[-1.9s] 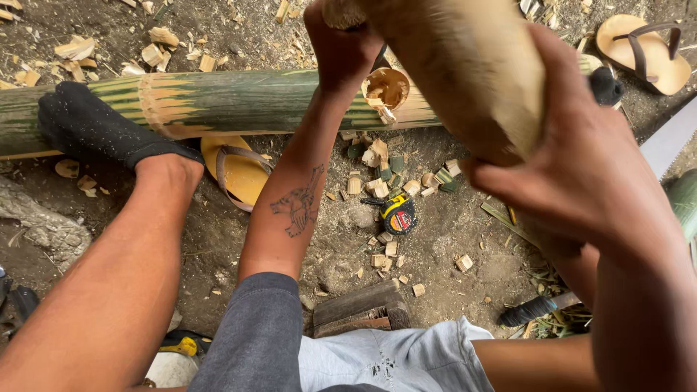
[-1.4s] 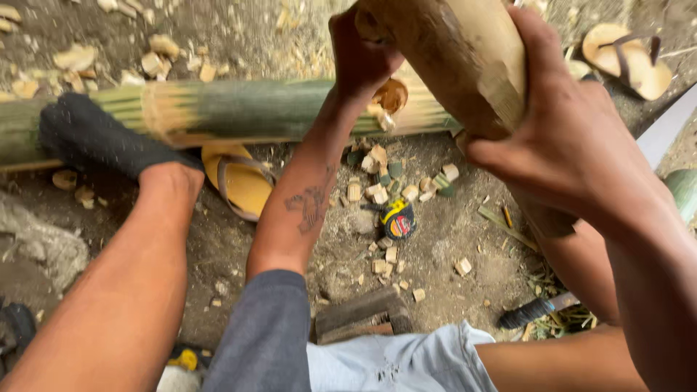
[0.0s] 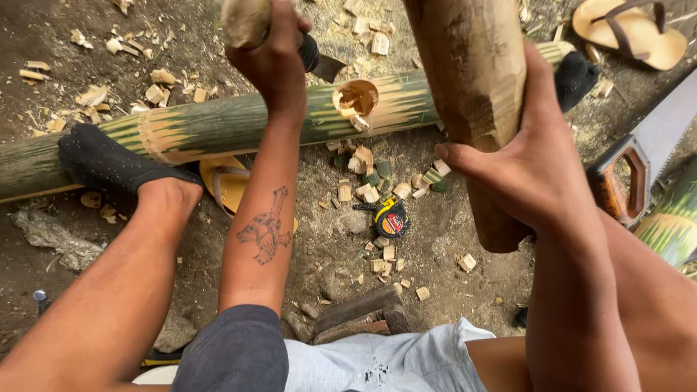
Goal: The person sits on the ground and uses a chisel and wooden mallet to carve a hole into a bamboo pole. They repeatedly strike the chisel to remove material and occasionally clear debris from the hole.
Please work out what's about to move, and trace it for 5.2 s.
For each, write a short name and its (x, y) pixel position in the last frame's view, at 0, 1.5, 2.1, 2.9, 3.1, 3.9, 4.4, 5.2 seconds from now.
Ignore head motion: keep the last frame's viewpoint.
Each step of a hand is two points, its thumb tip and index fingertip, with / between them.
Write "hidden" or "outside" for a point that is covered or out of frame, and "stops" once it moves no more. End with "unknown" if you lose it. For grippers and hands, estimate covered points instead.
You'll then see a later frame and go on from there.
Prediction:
wooden-handled chisel: (289, 44) (314, 45) (328, 49) (302, 57) (309, 54) (321, 28) (340, 55) (345, 29)
wooden log mallet: (477, 82) (414, 86) (463, 76) (470, 84) (475, 82) (403, 71) (401, 84) (443, 106)
left hand: (279, 6)/(286, 11) (340, 26)/(340, 33) (346, 27)/(343, 31) (295, 23)/(305, 34) (303, 17)/(309, 22) (363, 15)/(351, 23) (370, 38)/(368, 28) (370, 14)/(360, 3)
right hand: (448, 153)/(507, 41) (411, 155)/outside (431, 139)/(494, 6) (447, 156)/(512, 29) (452, 161)/(519, 38) (405, 144)/(441, 9) (412, 156)/(454, 61) (414, 203)/(477, 107)

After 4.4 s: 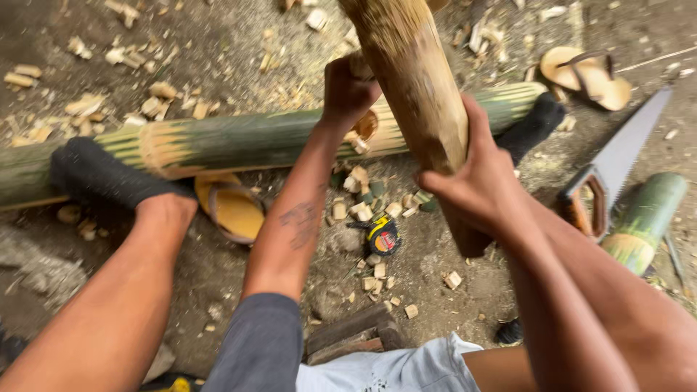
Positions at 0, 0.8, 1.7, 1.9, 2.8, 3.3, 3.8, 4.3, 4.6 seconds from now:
wooden-handled chisel: (360, 74) (368, 52) (375, 58) (375, 63) (373, 67) (374, 70) (391, 146) (376, 96) (388, 128)
wooden log mallet: (423, 103) (463, 125) (518, 109) (485, 93) (615, 36) (631, 74) (461, 118) (565, 74) (454, 110)
left hand: (390, 62)/(388, 53) (393, 41)/(384, 30) (404, 51)/(393, 32) (405, 49)/(394, 39) (403, 60)/(395, 47) (404, 73)/(398, 65) (408, 137)/(398, 122) (398, 87)/(396, 86) (410, 127)/(402, 112)
right hand: (429, 169)/(471, 87) (433, 211)/(492, 128) (467, 192)/(568, 87) (425, 148)/(519, 32) (467, 159)/(518, 47) (457, 133)/(498, 35) (439, 187)/(496, 95) (456, 169)/(528, 56) (440, 182)/(497, 102)

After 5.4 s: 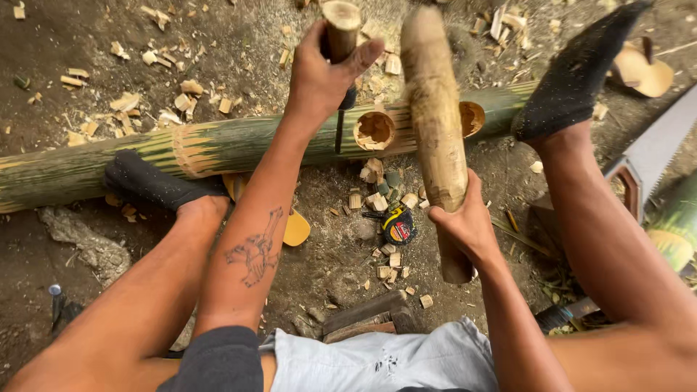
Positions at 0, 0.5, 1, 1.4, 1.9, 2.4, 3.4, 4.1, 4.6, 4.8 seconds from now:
wooden-handled chisel: (343, 71) (368, 75) (370, 63) (374, 73) (371, 73) (367, 78) (365, 77) (360, 71) (364, 93) (362, 91)
wooden log mallet: (438, 142) (432, 134) (508, 111) (502, 91) (559, 77) (622, 79) (483, 142) (453, 113) (465, 118) (485, 119)
left hand: (367, 50)/(348, 39) (395, 25)/(389, 42) (399, 36)/(379, 46) (399, 49)/(387, 39) (397, 60)/(391, 48) (390, 76)/(386, 72) (390, 54)/(379, 55) (380, 60)/(373, 60) (383, 75)/(375, 74) (387, 80)/(378, 74)
right hand: (429, 213)/(466, 166) (427, 206)/(462, 161) (473, 181)/(523, 105) (481, 153)/(528, 50) (487, 144)/(532, 26) (465, 163)/(494, 79) (468, 217)/(512, 135) (468, 186)/(508, 76) (462, 184)/(500, 80) (474, 200)/(518, 91)

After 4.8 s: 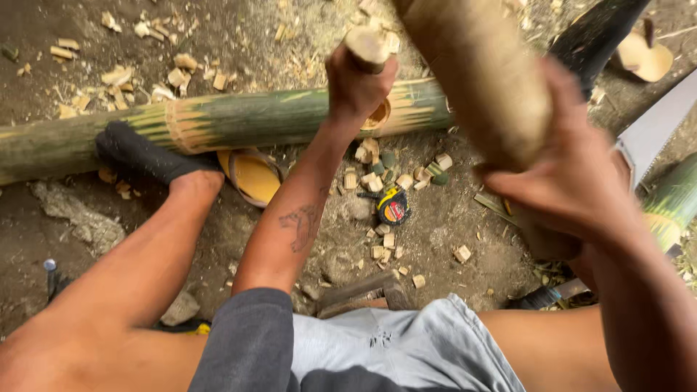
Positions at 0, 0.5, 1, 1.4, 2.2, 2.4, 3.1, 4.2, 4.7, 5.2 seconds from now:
wooden-handled chisel: (365, 65) (361, 66) (357, 66) (347, 67) (335, 79) (351, 86) (361, 82) hidden (383, 40) (393, 48)
wooden log mallet: (490, 87) (437, 121) (505, 114) (505, 112) (412, 98) (467, 90) (435, 84) (476, 99) (474, 109) (476, 113)
left hand: (390, 54)/(381, 47) (382, 53)/(378, 42) (373, 38)/(365, 38) (360, 37)/(357, 37) (371, 63)/(360, 62) (373, 67)/(365, 66) (382, 85)/(370, 76) outside (399, 12)/(398, 20) (416, 14)/(410, 34)
right hand: (477, 171)/(525, 56) (452, 203)/(482, 106) (480, 196)/(531, 104) (479, 187)/(535, 80) (453, 171)/(460, 49) (476, 172)/(513, 39) (434, 183)/(447, 81) (445, 178)/(483, 147) (442, 179)/(483, 145) (447, 181)/(489, 147)

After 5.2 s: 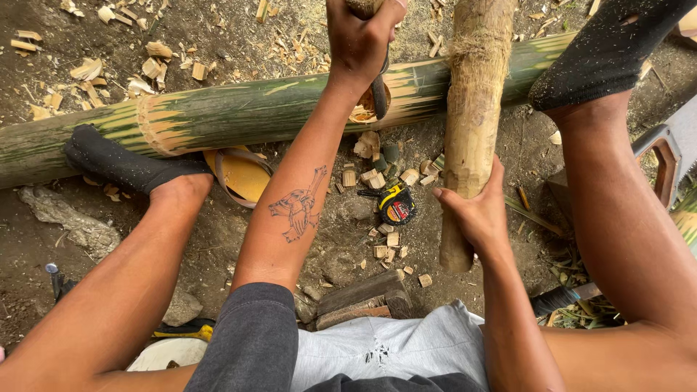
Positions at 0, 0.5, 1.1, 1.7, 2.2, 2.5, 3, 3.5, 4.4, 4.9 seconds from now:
wooden-handled chisel: (371, 46) (393, 53) (390, 53) (390, 84) (343, 114) (325, 61) (386, 54) (404, 62) (403, 79) (388, 104)
wooden log mallet: (474, 114) (498, 114) (509, 135) (551, 147) (403, 145) (457, 131) (497, 140) (591, 155) (577, 173) (464, 142)
left hand: (397, 2)/(391, 27) (429, 46)/(426, 26) (420, 57)/(419, 44) (424, 77)/(419, 42) (356, 61)/(334, 43) (309, 12)/(308, 4) (425, 30)/(420, 5) (444, 55)/(436, 33) (435, 78)/(430, 72) (420, 97)/(415, 84)
right hand: (439, 194)/(489, 153) (499, 206)/(575, 84) (498, 222)/(585, 81) (519, 249)/(599, 162) (442, 258)/(477, 175) (439, 222)/(491, 165) (464, 236)/(523, 169) (512, 244)/(635, 146) (533, 273)/(644, 165) (461, 251)/(528, 149)

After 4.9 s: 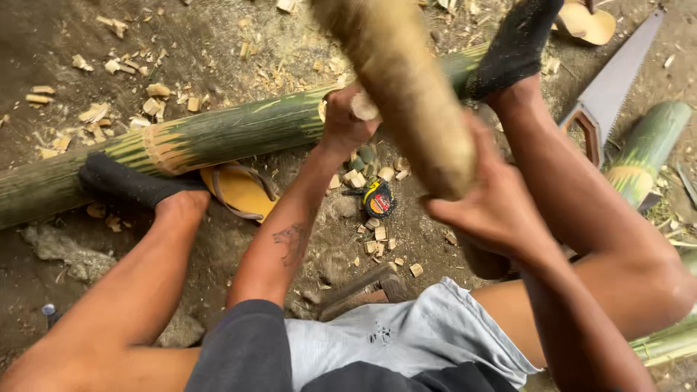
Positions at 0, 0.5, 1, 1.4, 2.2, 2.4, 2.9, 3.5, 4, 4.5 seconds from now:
wooden-handled chisel: (358, 109) (320, 108) (303, 76) (296, 85) (298, 101) (304, 102) (318, 106) (333, 110) (322, 72) (322, 64)
wooden log mallet: (419, 109) (407, 123) (405, 130) (408, 118) (392, 67) (334, 87) (345, 93) (388, 103) (409, 114) (411, 118)
left hand: (383, 100)/(378, 90) (322, 77)/(324, 79) (294, 29)/(285, 27) (294, 57)/(298, 64) (297, 76)/(298, 80) (312, 81)/(303, 81) (334, 85)/(327, 90) (366, 108)/(356, 95) (340, 55)/(331, 50) (341, 48)/(342, 45)
right hand: (434, 197)/(466, 106) (429, 210)/(455, 138) (416, 198)/(441, 145) (418, 195)/(447, 132) (403, 145)/(409, 0) (411, 161)/(385, 43) (413, 164)/(388, 60) (435, 197)/(442, 90) (420, 202)/(454, 136) (413, 195)/(443, 138)

